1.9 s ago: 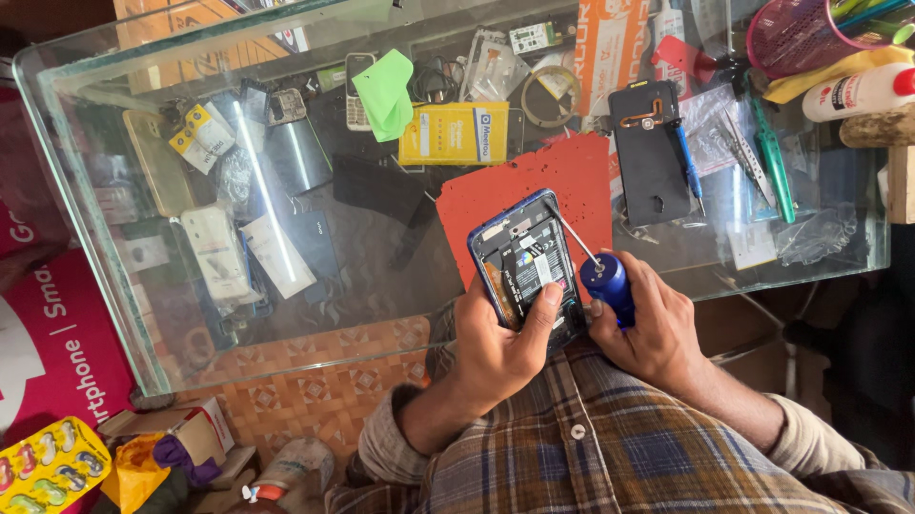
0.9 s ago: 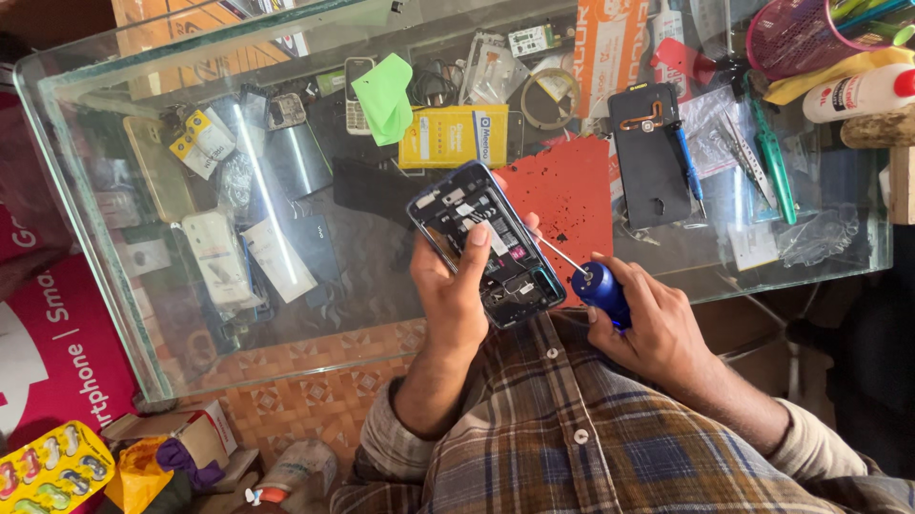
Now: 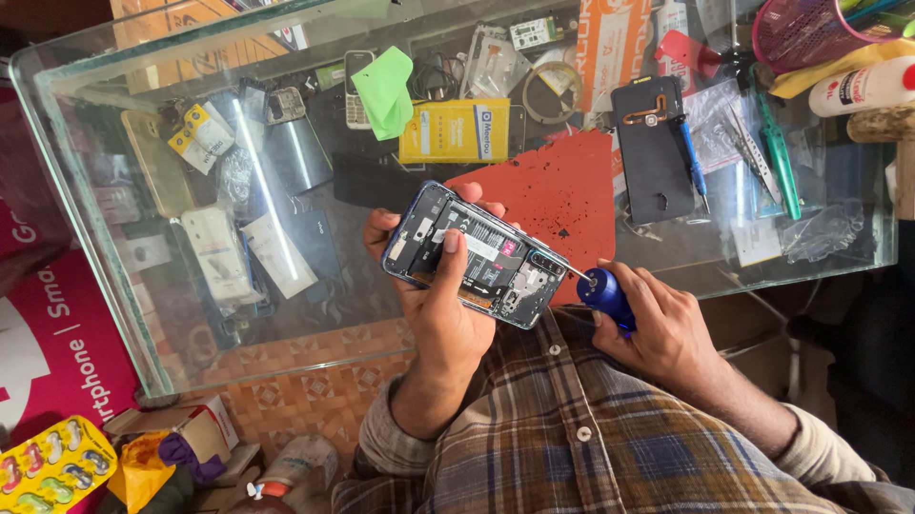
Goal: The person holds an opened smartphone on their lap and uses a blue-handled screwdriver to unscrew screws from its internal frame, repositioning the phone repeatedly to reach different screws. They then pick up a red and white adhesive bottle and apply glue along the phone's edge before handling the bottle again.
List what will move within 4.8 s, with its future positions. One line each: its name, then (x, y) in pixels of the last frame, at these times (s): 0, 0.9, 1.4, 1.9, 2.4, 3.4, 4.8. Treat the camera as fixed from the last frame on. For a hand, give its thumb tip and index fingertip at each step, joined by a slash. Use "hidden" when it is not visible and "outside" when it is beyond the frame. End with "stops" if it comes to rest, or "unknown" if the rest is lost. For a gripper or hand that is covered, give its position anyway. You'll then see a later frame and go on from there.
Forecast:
opened blue smartphone: (475, 256) (524, 279) (529, 282) (506, 276) (516, 275) (529, 289) (529, 289)
thick blue-handled screwdriver: (605, 293) (628, 263) (622, 262) (643, 267) (618, 273) (610, 300) (622, 290)
left hand: (459, 235)/(403, 207) (542, 271)/(492, 241) (550, 274)/(505, 246) (499, 241)/(445, 209) (522, 249)/(474, 215) (538, 257)/(504, 238) (545, 257)/(517, 238)
right hand: (601, 312)/(608, 260) (589, 291)/(599, 245) (582, 288)/(592, 242) (610, 294)/(612, 253) (585, 292)/(604, 254) (605, 321)/(614, 265) (610, 310)/(622, 255)

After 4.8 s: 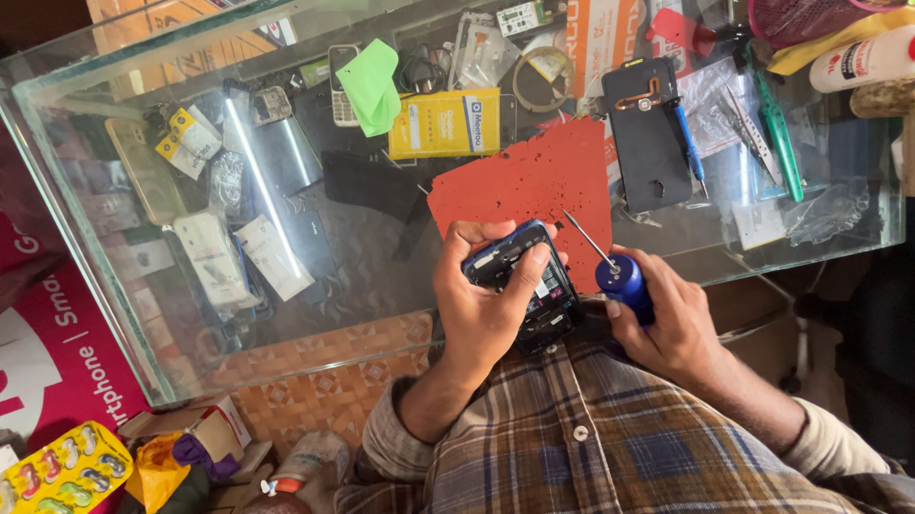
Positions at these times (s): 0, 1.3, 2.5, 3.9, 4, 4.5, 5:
opened blue smartphone: (525, 286) (561, 285) stops
thick blue-handled screwdriver: (622, 281) (655, 247) (663, 235) (662, 228) (661, 227) (657, 221) (698, 169)
left hand: (540, 253)/(510, 234) (605, 248)/(590, 216) (600, 237)/(593, 219) (605, 241)/(593, 218) (603, 240)/(591, 217) (604, 237)/(596, 217) (612, 252)/(593, 213)
right hand: (610, 302)/(621, 246) (661, 265)/(651, 197) (663, 265)/(668, 187) (670, 233)/(671, 181) (670, 232)/(671, 180) (660, 229)/(663, 177) (676, 189)/(700, 120)

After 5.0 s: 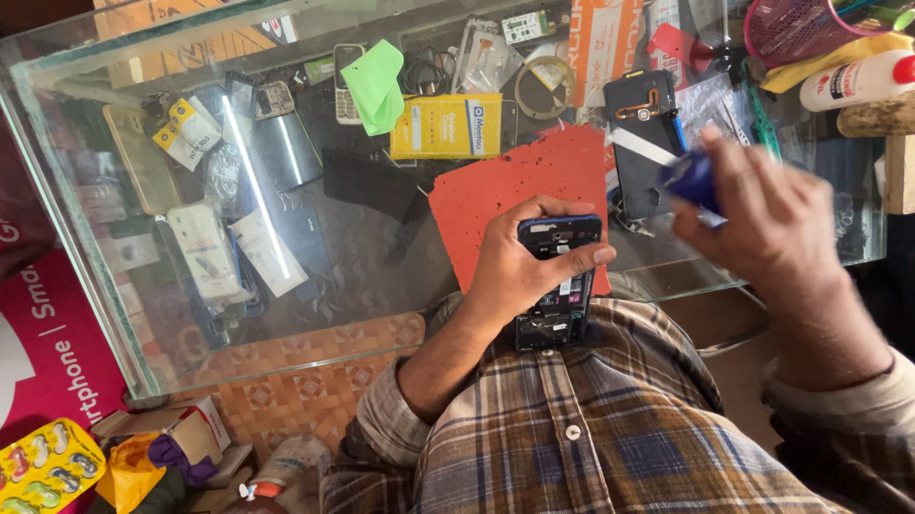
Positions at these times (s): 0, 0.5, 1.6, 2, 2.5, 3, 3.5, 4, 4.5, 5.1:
opened blue smartphone: (556, 281) (576, 264) (467, 247) (473, 252) (489, 230) (504, 215) (505, 223) stops
thick blue-handled screwdriver: (692, 177) (651, 205) (596, 295) (605, 297) (612, 251) (579, 240) (502, 288) (501, 308) (520, 301) (536, 323)
metal tweezers: (745, 148) (745, 148) (745, 148) (745, 148) (745, 148) (745, 148) (746, 151) (673, 196) (596, 243) (676, 200)
left hand: (608, 254)/(589, 217) (532, 247)/(588, 214) (485, 224)/(479, 199) (515, 241)/(479, 188) (502, 208)/(468, 174) (555, 227)/(532, 178) (538, 220)/(557, 216) (538, 242)/(557, 244) (555, 272)/(563, 268) (552, 322)/(552, 329)
right hand: (670, 196)/(695, 130) (619, 236)/(634, 184) (598, 318)/(596, 254) (604, 318)/(605, 259) (601, 265)/(615, 218) (571, 276)/(588, 208) (734, 145)/(742, 135) (696, 160)/(706, 160) (613, 245)/(611, 216) (706, 209)/(693, 207)

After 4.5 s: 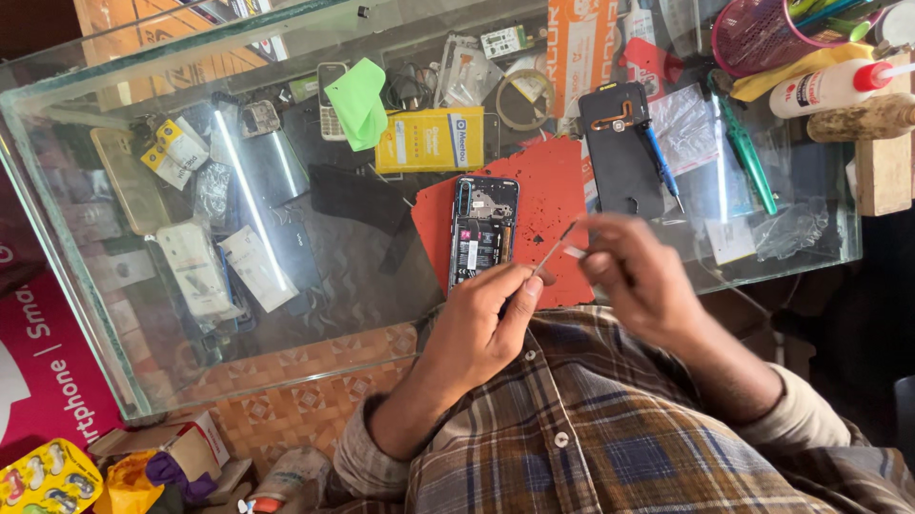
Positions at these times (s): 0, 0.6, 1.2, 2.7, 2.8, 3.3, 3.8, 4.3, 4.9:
opened blue smartphone: (483, 238) (483, 238) (483, 238) (482, 243) (472, 246) (435, 289) (450, 300) (462, 304) (462, 299)
thick blue-handled screwdriver: (503, 311) (522, 332) (480, 310) (600, 272) (598, 289) (584, 319) stops
metal tweezers: (576, 253) (653, 208) (724, 167) (709, 159) stops
left hand: (536, 283)/(545, 277) (537, 331)/(538, 338) (513, 278)/(522, 295) (494, 219)/(491, 198) (482, 224)/(479, 200) (455, 266)/(448, 235) (471, 271)/(469, 244) (485, 281)/(491, 254) (485, 279)/(488, 251)
right hand: (596, 253)/(593, 225) (683, 216)/(669, 215) (709, 141)/(714, 146) (589, 288)/(597, 242) (589, 306)/(594, 253) (579, 342)/(586, 274) stops

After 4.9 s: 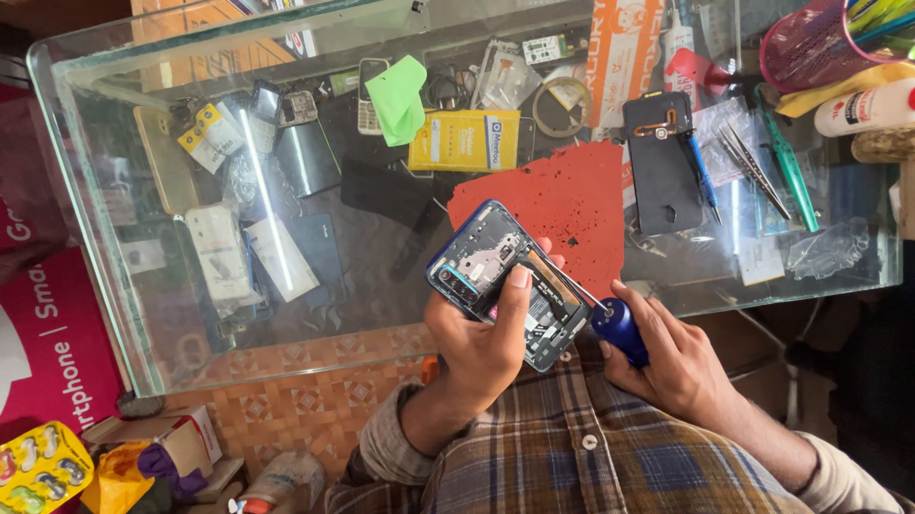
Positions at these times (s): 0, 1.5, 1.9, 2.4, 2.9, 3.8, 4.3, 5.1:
opened blue smartphone: (508, 286) (517, 291) (522, 292) (517, 289) (517, 286) (529, 291) stops
left hand: (522, 274)/(526, 245) (535, 276)/(542, 251) (541, 281)/(548, 259) (534, 277)/(536, 243) (535, 273)/(541, 250) (545, 279)/(553, 257) (549, 283)/(555, 253) (541, 284)/(539, 241)

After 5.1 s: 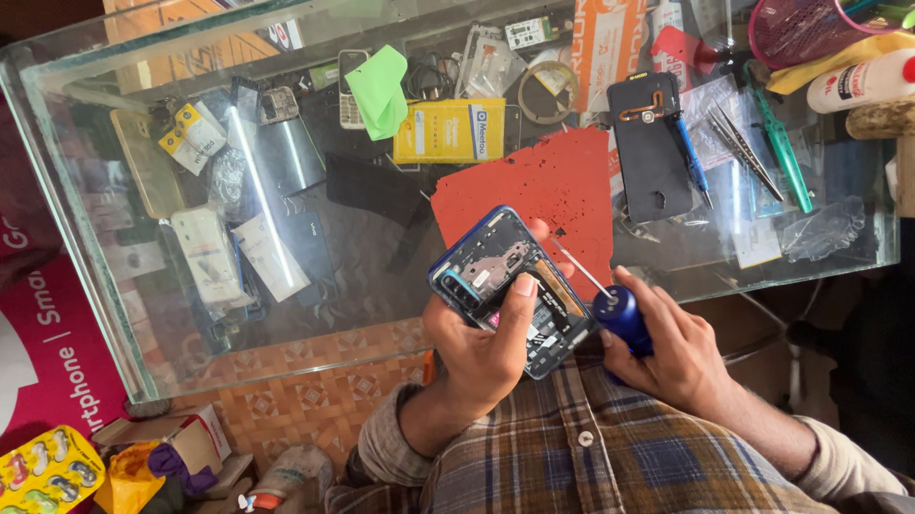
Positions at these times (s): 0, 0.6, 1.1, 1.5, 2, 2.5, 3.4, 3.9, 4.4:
opened blue smartphone: (512, 291) (517, 292) (519, 291) (522, 294) (499, 273) (504, 277) (518, 287) (525, 291) (519, 299)
thick blue-handled screwdriver: (620, 314) (614, 307) (611, 306) (637, 286) (615, 307) (613, 313) (615, 302) (617, 297) (642, 282)
left hand: (526, 279)/(523, 234) (519, 271)/(524, 271) (525, 264)/(534, 264) (534, 270)/(514, 213) (525, 256)/(460, 204) (537, 260)/(485, 214) (533, 270)/(494, 213) (543, 270)/(510, 213) (545, 279)/(522, 219)
right hand: (610, 333)/(627, 269) (606, 326)/(622, 259) (601, 323)/(614, 257) (626, 307)/(642, 233) (609, 330)/(618, 258) (605, 332)/(619, 268) (605, 327)/(614, 259) (605, 317)/(620, 252) (636, 302)/(649, 230)

